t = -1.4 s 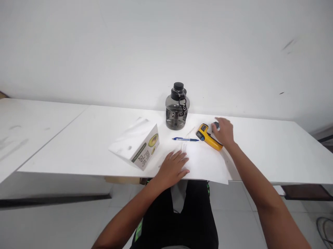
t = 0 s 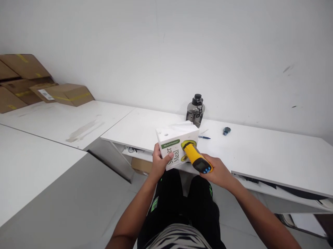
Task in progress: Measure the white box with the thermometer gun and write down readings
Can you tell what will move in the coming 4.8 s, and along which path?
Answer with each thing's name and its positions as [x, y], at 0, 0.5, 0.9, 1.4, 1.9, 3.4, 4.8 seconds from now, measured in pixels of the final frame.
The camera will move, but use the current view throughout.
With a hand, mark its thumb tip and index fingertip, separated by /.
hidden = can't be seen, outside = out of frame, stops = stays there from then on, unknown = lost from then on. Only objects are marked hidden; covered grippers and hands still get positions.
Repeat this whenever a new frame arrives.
white avocado-print box: [177, 143] [167, 133] [163, 128] stops
yellow thermometer gun: [198, 159] [198, 157] [202, 157] [208, 157] [226, 143] stops
blue pen: [203, 137] [203, 137] [203, 137] [203, 137] [203, 137] [210, 144] [206, 142]
left hand: [172, 152]/[166, 143] [169, 139]/[159, 135] [167, 136]/[156, 132] [168, 137]/[156, 131] [168, 137]/[156, 131] [197, 154]/[196, 139] unknown
right hand: [201, 171]/[194, 158] [197, 166]/[199, 152] [202, 163]/[206, 151] [203, 168]/[211, 154] [225, 146]/[229, 141] [201, 138]/[200, 140] [197, 140]/[200, 145]

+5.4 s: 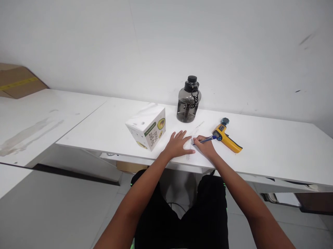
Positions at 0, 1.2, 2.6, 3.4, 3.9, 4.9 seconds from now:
white avocado-print box: [147, 127] [147, 127] [147, 127] [149, 127] [173, 133] [184, 137]
yellow thermometer gun: [226, 138] [226, 138] [226, 138] [220, 135] [254, 122] [219, 163]
blue pen: [205, 140] [206, 140] [194, 147] [187, 137] stops
left hand: [195, 153]/[191, 137] [195, 199]/[196, 186] [195, 201]/[189, 210] [155, 134]/[138, 127] [156, 131]/[153, 122] [171, 156]/[154, 130]
right hand: [194, 139]/[197, 144] [196, 136]/[200, 143] [193, 139]/[190, 135] [223, 144]/[226, 138] [238, 142]/[239, 138] [224, 185]/[215, 166]

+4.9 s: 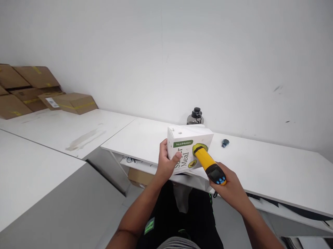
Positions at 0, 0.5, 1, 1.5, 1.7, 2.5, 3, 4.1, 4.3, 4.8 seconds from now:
white avocado-print box: [188, 147] [182, 144] [158, 143] [158, 144] [158, 144] [155, 135] stops
yellow thermometer gun: [209, 165] [210, 163] [206, 161] [205, 164] [205, 165] [169, 154] stops
blue pen: [192, 151] [192, 151] [192, 151] [192, 151] [192, 151] [192, 151] [195, 149] [206, 157] stops
left hand: [179, 153]/[171, 140] [175, 148]/[166, 139] [161, 149]/[146, 146] [162, 154]/[146, 149] [162, 154]/[146, 149] [157, 142]/[144, 137] [157, 141]/[142, 136] [196, 181]/[197, 174] [196, 179]/[197, 174] [196, 178]/[198, 174]
right hand: [212, 179]/[207, 166] [205, 173]/[207, 170] [202, 169]/[202, 164] unknown

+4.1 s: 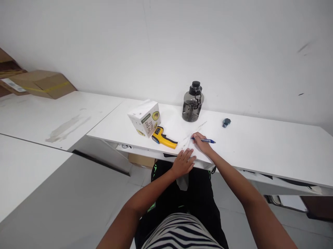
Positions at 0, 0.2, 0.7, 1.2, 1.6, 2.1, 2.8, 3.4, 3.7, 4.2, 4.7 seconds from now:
blue pen: [205, 140] [204, 139] [202, 139] [201, 139] [201, 138] [201, 138] [201, 139] [207, 139] [198, 137] [193, 131] [197, 133]
left hand: [194, 164]/[195, 157] [193, 161]/[194, 157] [194, 160]/[195, 157] [194, 160]/[196, 157] [193, 161]/[195, 158] [193, 161]/[195, 158] [193, 161]/[195, 158] [193, 161]/[194, 157] [194, 162]/[195, 157] [198, 166]/[199, 158] [153, 133]/[134, 127]
right hand: [195, 134]/[192, 138] [193, 136]/[195, 143] [192, 137]/[197, 144] [193, 138]/[198, 144] [192, 138]/[198, 144] [193, 138]/[198, 143] [192, 139]/[198, 144] [199, 132]/[196, 135] [199, 134]/[198, 129] [200, 133]/[201, 126] [165, 140]/[167, 133]

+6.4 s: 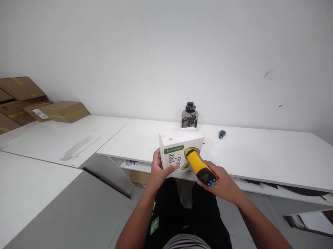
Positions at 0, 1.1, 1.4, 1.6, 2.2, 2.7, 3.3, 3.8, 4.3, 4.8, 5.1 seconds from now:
white avocado-print box: [181, 149] [168, 145] [165, 142] [165, 143] [166, 143] [166, 143] [157, 141] stops
yellow thermometer gun: [200, 167] [206, 161] [210, 159] [206, 153] [199, 152] [196, 153] [173, 149] [176, 151] stops
blue pen: [193, 142] [193, 142] [193, 142] [193, 142] [193, 142] [193, 142] [193, 142] [192, 142] [206, 146] [201, 146] [200, 146]
left hand: [175, 164]/[164, 149] [172, 155]/[157, 149] [170, 151]/[155, 147] [170, 153]/[156, 148] [171, 154]/[156, 148] [171, 154]/[156, 148] [163, 151]/[148, 147] [163, 151]/[146, 148] [200, 179]/[201, 165] [198, 175]/[200, 167] [198, 175]/[200, 168]
right hand: [199, 181]/[197, 164] [200, 172]/[202, 159] [202, 163]/[204, 157] [199, 158]/[200, 152] [192, 158]/[193, 153] [189, 158]/[192, 149] [173, 157]/[175, 147] [199, 143]/[198, 143] [199, 142]/[197, 146] [194, 149]/[197, 156] [194, 149]/[196, 156]

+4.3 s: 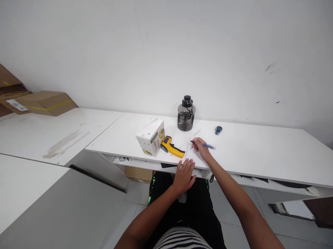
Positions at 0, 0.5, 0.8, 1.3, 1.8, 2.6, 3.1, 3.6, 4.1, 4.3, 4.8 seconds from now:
blue pen: [203, 145] [197, 144] [196, 144] [195, 144] [195, 144] [196, 144] [197, 144] [192, 145] [189, 140] stops
right hand: [195, 139]/[193, 143] [190, 146]/[193, 153] [189, 146]/[191, 153] [189, 146]/[191, 153] [189, 146]/[190, 152] [190, 146]/[191, 153] [191, 144]/[192, 151] [194, 143]/[194, 138] [196, 143]/[195, 139] [196, 143]/[195, 139] [194, 143]/[192, 140]

